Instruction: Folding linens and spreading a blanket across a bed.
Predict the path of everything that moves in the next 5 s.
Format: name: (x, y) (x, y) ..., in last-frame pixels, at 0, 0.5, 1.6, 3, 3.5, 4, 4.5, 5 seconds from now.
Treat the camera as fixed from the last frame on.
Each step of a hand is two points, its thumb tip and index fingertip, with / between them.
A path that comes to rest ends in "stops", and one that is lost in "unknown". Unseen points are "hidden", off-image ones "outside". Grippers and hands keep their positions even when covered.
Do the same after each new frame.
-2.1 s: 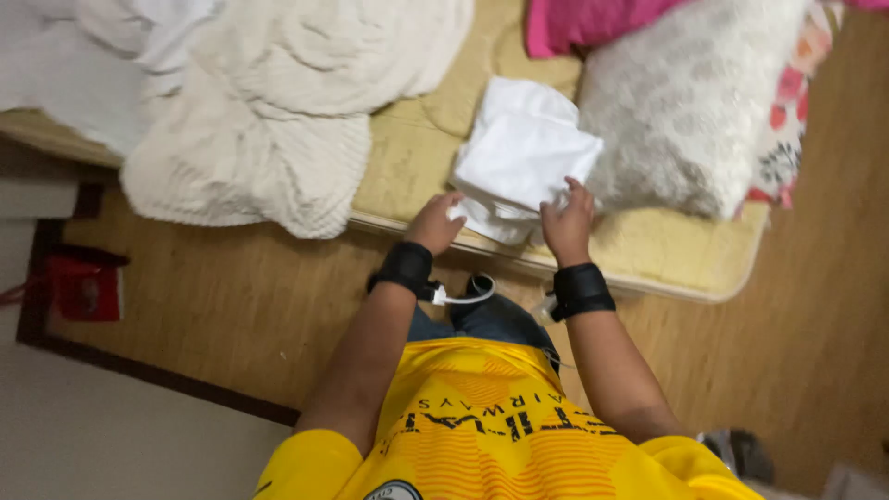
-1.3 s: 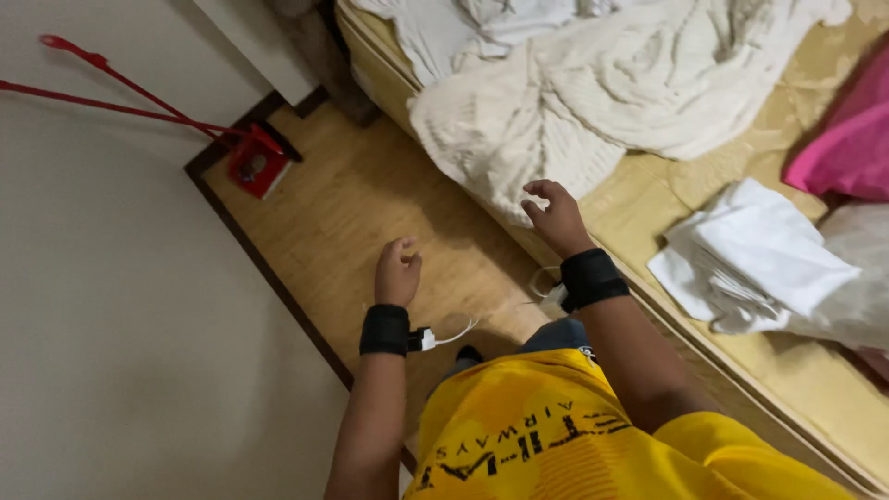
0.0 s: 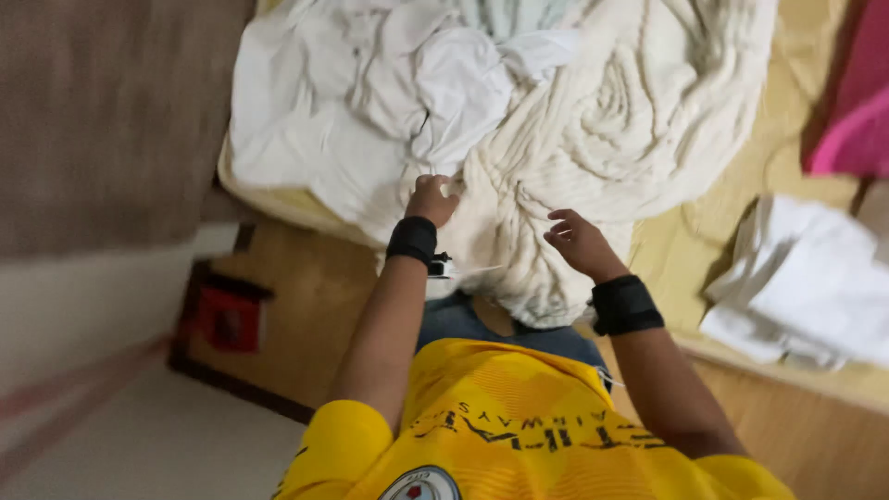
small white cloth: (460, 90) (470, 94) (608, 322) (572, 419) (667, 484) (703, 419) (717, 427) (743, 382)
left hand: (457, 192)/(443, 174) (450, 186)/(446, 177) (590, 391)/(593, 391) (527, 416)/(529, 397) outside/(667, 496) (647, 425)/(635, 397) (708, 456)/(706, 414) (736, 405)/(736, 392)
right hand: (546, 236)/(551, 218) (526, 231)/(533, 220) (598, 410)/(592, 367) (632, 498)/(643, 489) (617, 498)/(642, 482) (758, 486)/(745, 463) (771, 483)/(752, 457) (723, 434)/(777, 394)

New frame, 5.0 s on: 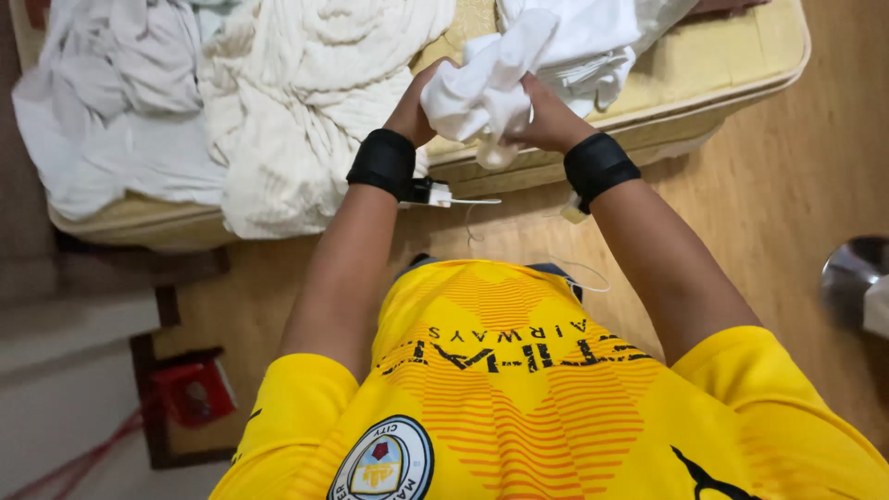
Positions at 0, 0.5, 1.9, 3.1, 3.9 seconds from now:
small white cloth: (486, 86) (475, 70) (575, 16) (570, 24) (570, 24)
left hand: (465, 92)/(465, 85) (411, 87)/(380, 33) (556, 63)/(555, 10) (352, 197)/(318, 166) (254, 149)/(223, 130)
right hand: (501, 139)/(507, 73) (500, 94)/(513, 84) (575, 68)/(575, 31) (367, 165)/(355, 134) (240, 107)/(222, 69)

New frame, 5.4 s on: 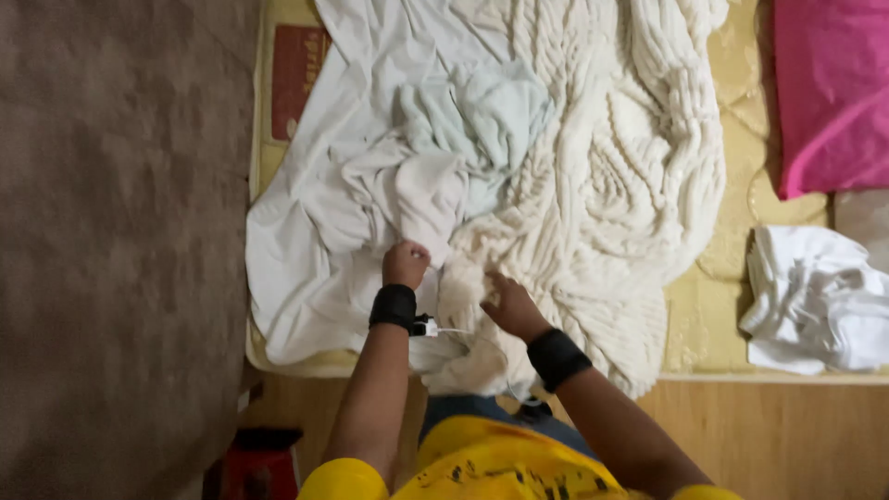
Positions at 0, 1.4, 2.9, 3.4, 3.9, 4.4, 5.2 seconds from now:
off-white towel: (410, 197) (610, 473) outside (852, 491) outside outside (859, 284)
left hand: (426, 255)/(424, 255) (564, 486)/(569, 482) outside/(718, 493) (787, 465)/(795, 446) (829, 393)/(833, 361) outside (834, 312)/(859, 269)
right hand: (484, 306)/(489, 272) (669, 462)/(706, 412) outside outside (869, 451)/outside outside (825, 321)/(834, 295)

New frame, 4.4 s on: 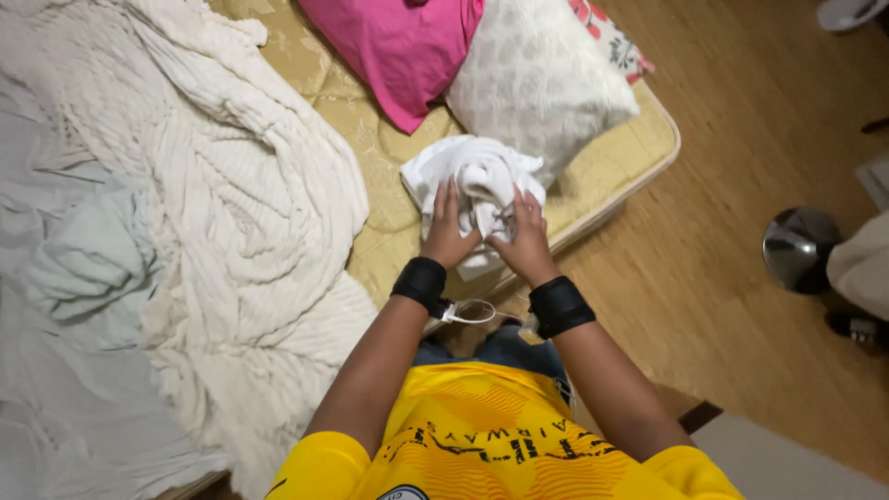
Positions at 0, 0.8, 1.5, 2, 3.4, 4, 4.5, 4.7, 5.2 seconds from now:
pale green towel: (90, 253) (90, 253) (90, 253) (90, 253) (90, 253) (86, 247) (38, 270) (41, 310) (121, 420)
left hand: (482, 228)/(450, 176) (477, 207)/(464, 163) (459, 326)/(426, 307) (395, 482)/(359, 483) (143, 351)/(114, 338) (150, 291)/(138, 271) (121, 314)/(106, 296) (137, 369)/(119, 343) (191, 455)/(103, 460)
right hand: (487, 237)/(515, 184) (495, 212)/(494, 185) (503, 226)/(512, 176) (411, 423)/(377, 389) (164, 343)/(146, 305) (168, 316)/(171, 280) (149, 327)/(147, 281) (124, 350)/(113, 294) (169, 437)/(147, 430)

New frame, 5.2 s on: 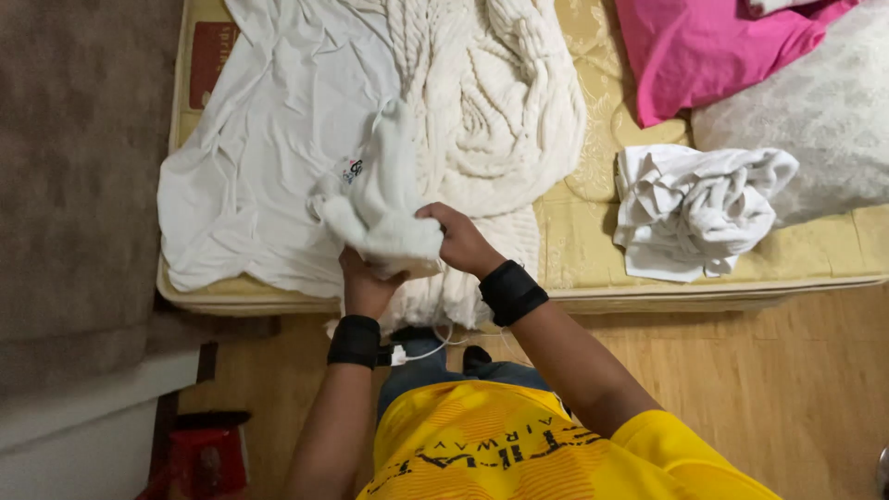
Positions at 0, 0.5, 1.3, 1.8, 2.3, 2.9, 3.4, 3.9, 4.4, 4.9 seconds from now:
pale green towel: (378, 206) (388, 256) (416, 347) (512, 337) (546, 329) (506, 314) (477, 313) (556, 314) (657, 290) (743, 257)
left hand: (407, 266)/(354, 226) (422, 305)/(409, 267) (428, 392)/(431, 366) (469, 403)/(453, 320) (533, 377)/(532, 328) (473, 363)/(480, 331) (418, 350)/(389, 297) (470, 350)/(488, 339) (603, 302)/(594, 265) (715, 254)/(707, 206)
right hand: (423, 236)/(413, 220) (456, 310)/(452, 303) (459, 371)/(472, 343) (554, 363)/(564, 352) (569, 356)/(566, 352) (576, 330)/(596, 283) (486, 362)/(518, 319) (520, 370)/(586, 346) (622, 369)/(668, 331) (749, 340)/(760, 334)

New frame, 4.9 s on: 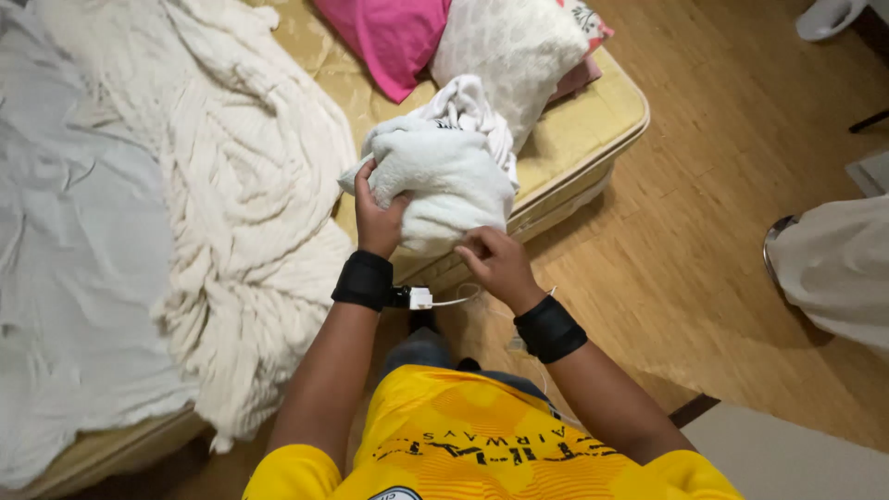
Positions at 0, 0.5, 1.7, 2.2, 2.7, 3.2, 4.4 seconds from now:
pale green towel: (433, 183) (458, 97) (454, 122) (467, 127) stops
cream knitted blanket: (243, 187) (243, 187) (243, 187) (243, 187) (243, 187) (243, 187) (266, 208)
left hand: (409, 194)/(378, 158) (443, 104)/(429, 65) (442, 185)/(424, 161) (389, 314)/(372, 309) (282, 494)/(264, 495) (213, 408)/(189, 401) (230, 366)/(236, 365)
right hand: (458, 251)/(468, 241) (468, 155)/(468, 106) (466, 165)/(463, 114) (438, 215)/(428, 180) (337, 294)/(317, 259) (311, 281)/(300, 245) (344, 271)/(359, 269)

